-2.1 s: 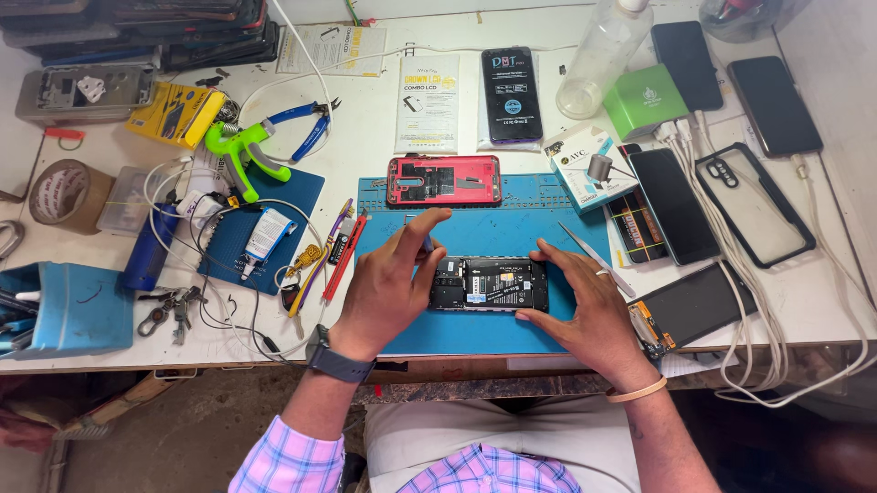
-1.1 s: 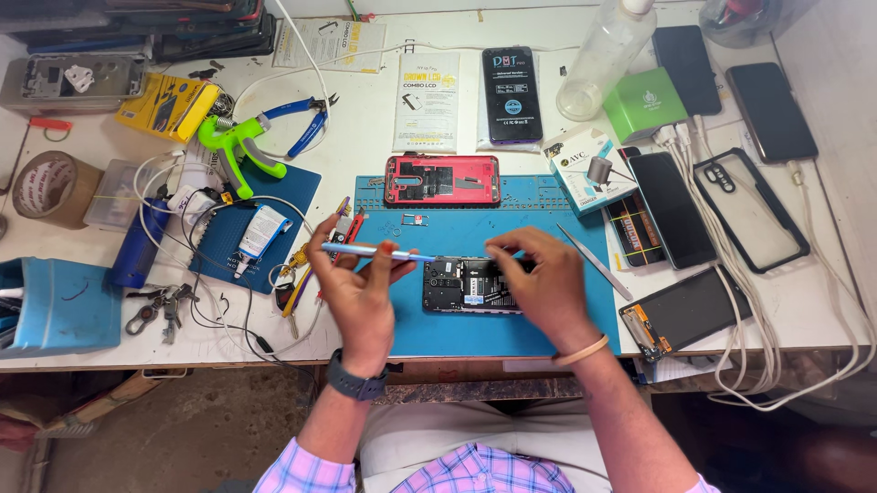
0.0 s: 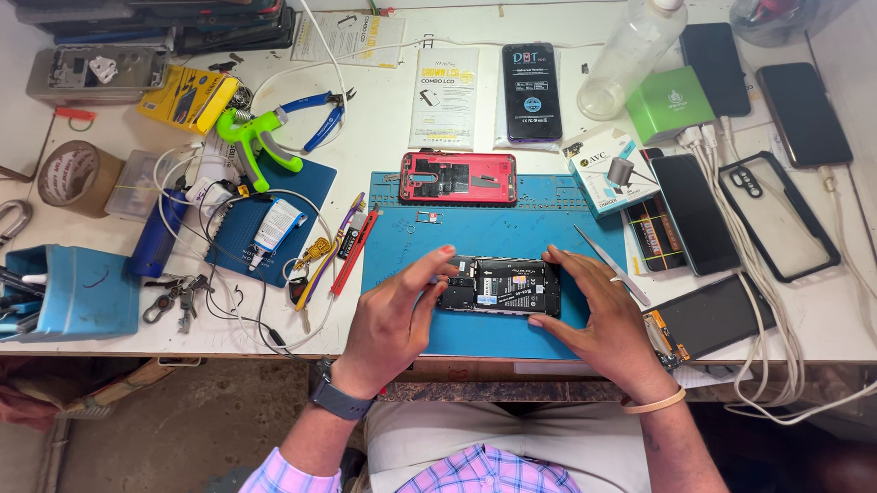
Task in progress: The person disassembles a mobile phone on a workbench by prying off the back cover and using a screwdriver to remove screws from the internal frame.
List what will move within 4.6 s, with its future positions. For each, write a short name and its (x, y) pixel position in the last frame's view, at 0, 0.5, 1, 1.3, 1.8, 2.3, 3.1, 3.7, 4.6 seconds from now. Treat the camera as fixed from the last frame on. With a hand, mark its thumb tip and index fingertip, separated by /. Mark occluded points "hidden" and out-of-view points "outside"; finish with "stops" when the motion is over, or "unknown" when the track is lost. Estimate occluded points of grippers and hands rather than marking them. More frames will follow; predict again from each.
blue precision screwdriver: hidden hidden hidden (433, 272) (432, 272) (431, 271) (437, 272) (411, 269) (384, 269)
left hand: (437, 288)/(440, 244) (448, 291)/(454, 260) (459, 280)/(450, 246) (449, 281)/(440, 249) (448, 283)/(450, 248) (453, 275)/(436, 243) (452, 277)/(439, 245) (430, 260)/(385, 231) (403, 264)/(342, 228)
right hand: (533, 325)/(551, 249) (534, 322)/(557, 245) (533, 322)/(559, 246) (532, 322)/(558, 245) (533, 322)/(560, 245) (531, 322)/(559, 245) (530, 323)/(557, 246) (516, 304)/(521, 282) (526, 240)/(519, 221)

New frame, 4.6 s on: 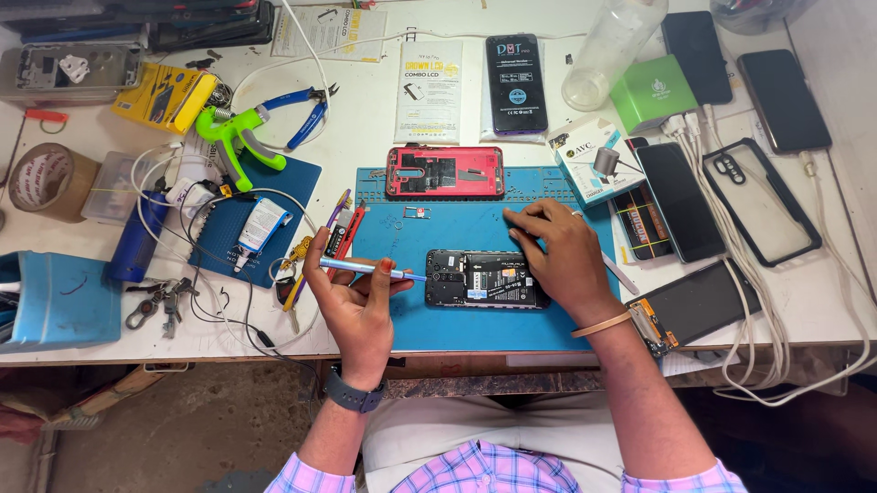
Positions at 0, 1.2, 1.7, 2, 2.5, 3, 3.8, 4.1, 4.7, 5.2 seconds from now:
blue precision screwdriver: (370, 268) hidden (423, 276) (417, 280) (415, 280) (412, 280) (416, 283) (415, 285) (385, 276) (343, 284)
left hand: (389, 262)/(325, 228) (431, 308)/(463, 281) (440, 283)/(425, 250) (440, 281)/(424, 250) (430, 292)/(426, 259) (430, 289)/(418, 253) (440, 281)/(422, 251) (440, 283)/(422, 253) (406, 270)/(355, 240) (357, 272)/(300, 255)
right hand: (512, 234)/(505, 215) (518, 316)/(536, 245) (518, 316)/(536, 245) (519, 316)/(535, 245) (518, 316)/(539, 242) (516, 318)/(550, 229) (516, 317)/(554, 227) (516, 319)/(554, 227) (495, 309)/(500, 278) (432, 304)/(435, 299)

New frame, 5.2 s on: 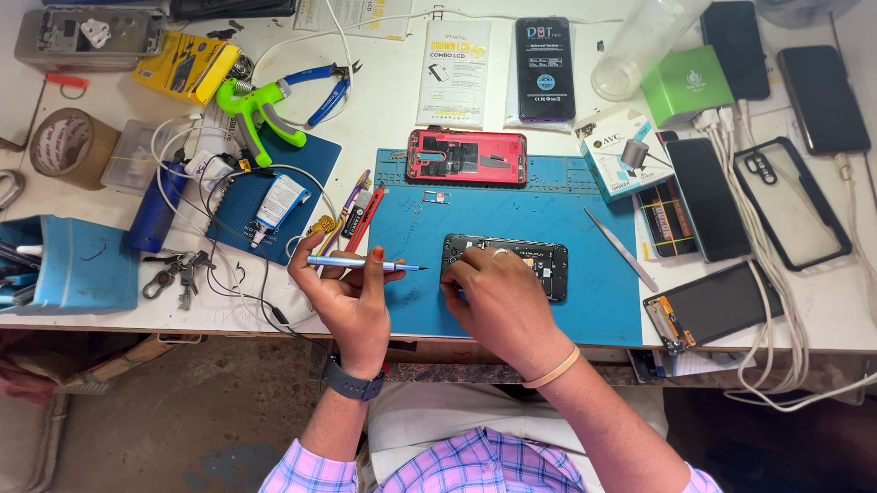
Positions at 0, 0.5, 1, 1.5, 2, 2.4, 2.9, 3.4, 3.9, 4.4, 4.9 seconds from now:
blue precision screwdriver: (363, 264) (362, 265) (363, 266) (365, 267) (427, 276) hidden hidden hidden hidden (456, 258) (395, 253)
left hand: (378, 253)/(322, 232) (375, 251)/(318, 234) (375, 253)/(320, 234) (379, 253)/(321, 230) (450, 275)/(419, 242) (463, 280)/(477, 246) (481, 271)/(489, 242) (477, 266)/(479, 228) (481, 263)/(475, 232) (477, 263)/(465, 231) (423, 247)/(370, 217)
right hand: (451, 290)/(454, 286) (451, 283)/(451, 283) (457, 283)/(464, 275) (536, 209)/(541, 208) (535, 302)/(554, 242) (535, 303)/(556, 243) (534, 305)/(556, 244) (533, 307)/(556, 244) (530, 307)/(555, 242) (527, 307)/(547, 255) (471, 284)/(471, 274)

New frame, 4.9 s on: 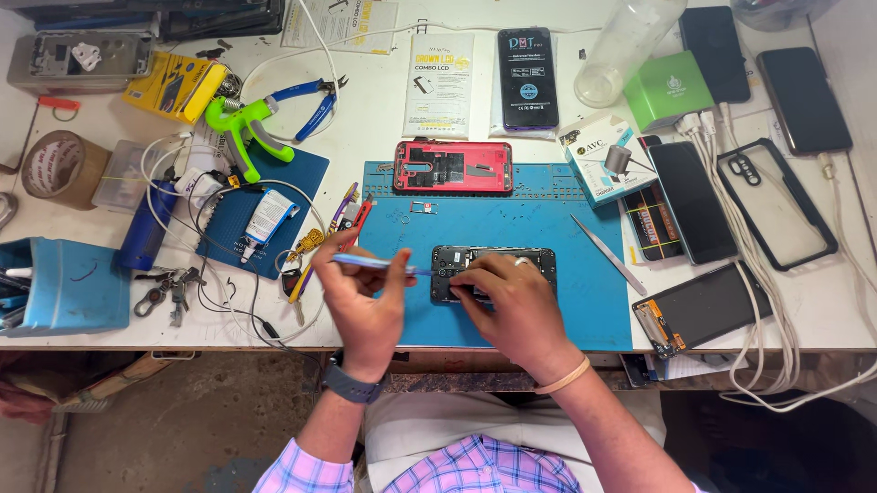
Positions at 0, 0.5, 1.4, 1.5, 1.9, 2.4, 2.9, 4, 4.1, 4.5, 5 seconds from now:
blue precision screwdriver: (381, 264) (366, 268) (386, 270) (394, 272) (394, 270) (383, 268) (398, 282) hidden hidden hidden hidden
left hand: (409, 258)/(355, 230) (381, 258)/(330, 236) (400, 270)/(346, 225) (407, 271)/(354, 223) (411, 269)/(360, 219) (394, 266)/(334, 220) (413, 284)/(369, 243) (458, 299)/(462, 264) (463, 296)/(461, 265) (460, 294)/(459, 268) (465, 286)/(450, 257)
right hand: (458, 293)/(457, 283) (461, 290)/(463, 282) (466, 280)/(470, 273) (478, 275)/(482, 269) (480, 275)/(482, 271) (465, 280)/(468, 275) (517, 227)/(512, 215) (530, 308)/(553, 233) stops

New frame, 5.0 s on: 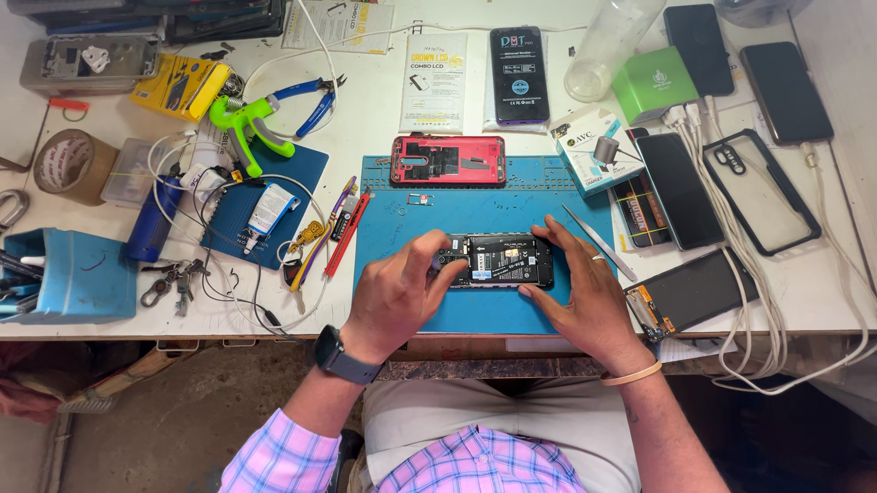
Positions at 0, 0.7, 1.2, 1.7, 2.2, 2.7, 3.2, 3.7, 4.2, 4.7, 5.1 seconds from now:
blue precision screwdriver: hidden hidden hidden (415, 258) (372, 261) (408, 260) (436, 267) hidden hidden hidden hidden
left hand: (461, 266)/(445, 236) (458, 276)/(456, 237) (455, 274)/(449, 239) (437, 253)/(386, 216) (389, 255)/(352, 227) (434, 268)/(387, 224) (455, 274)/(429, 232) (467, 290)/(500, 250) (480, 275)/(478, 244) (475, 278)/(483, 243) (475, 270)/(470, 235)
right hand: (522, 294)/(548, 217) (524, 294)/(549, 217) (521, 293)/(547, 219) (483, 299)/(488, 281) (527, 215)/(526, 207) (512, 293)/(528, 223) (508, 293)/(527, 226) (506, 293)/(527, 227) (505, 297)/(525, 229) (510, 300)/(535, 226) (528, 300)/(557, 227)

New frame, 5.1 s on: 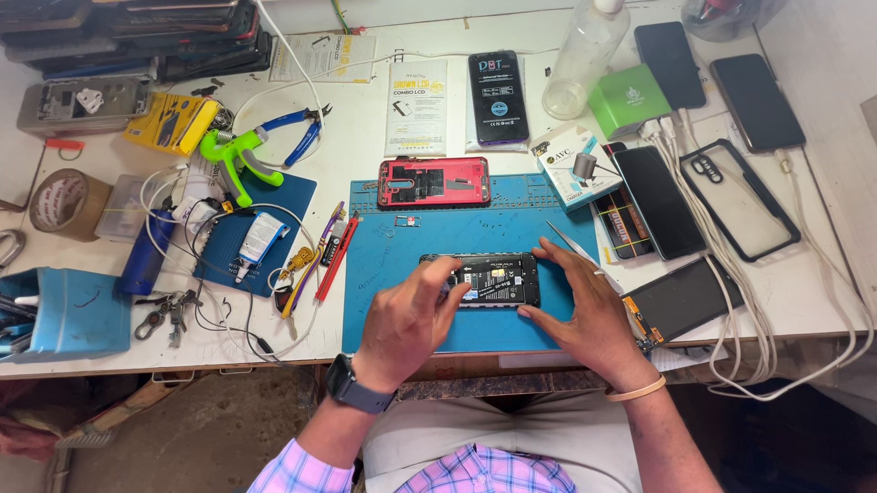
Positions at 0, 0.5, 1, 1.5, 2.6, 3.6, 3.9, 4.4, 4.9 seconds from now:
blue precision screwdriver: hidden hidden hidden (421, 275) (490, 323) (545, 281) stops
left hand: (465, 287)/(458, 253) (468, 294)/(469, 257) (463, 297)/(463, 263) (441, 267)/(394, 235) (485, 336)/(483, 305) (448, 274)/(458, 275) (462, 272)/(478, 283) (460, 275)/(478, 284) (465, 272)/(480, 277)
right hand: (522, 313)/(545, 241) (523, 315)/(545, 243) (524, 314)/(547, 244) (487, 315)/(493, 290) (498, 351)/(478, 315) (513, 306)/(536, 269) (513, 307)/(536, 272) (512, 308)/(536, 275) (512, 306)/(532, 266)

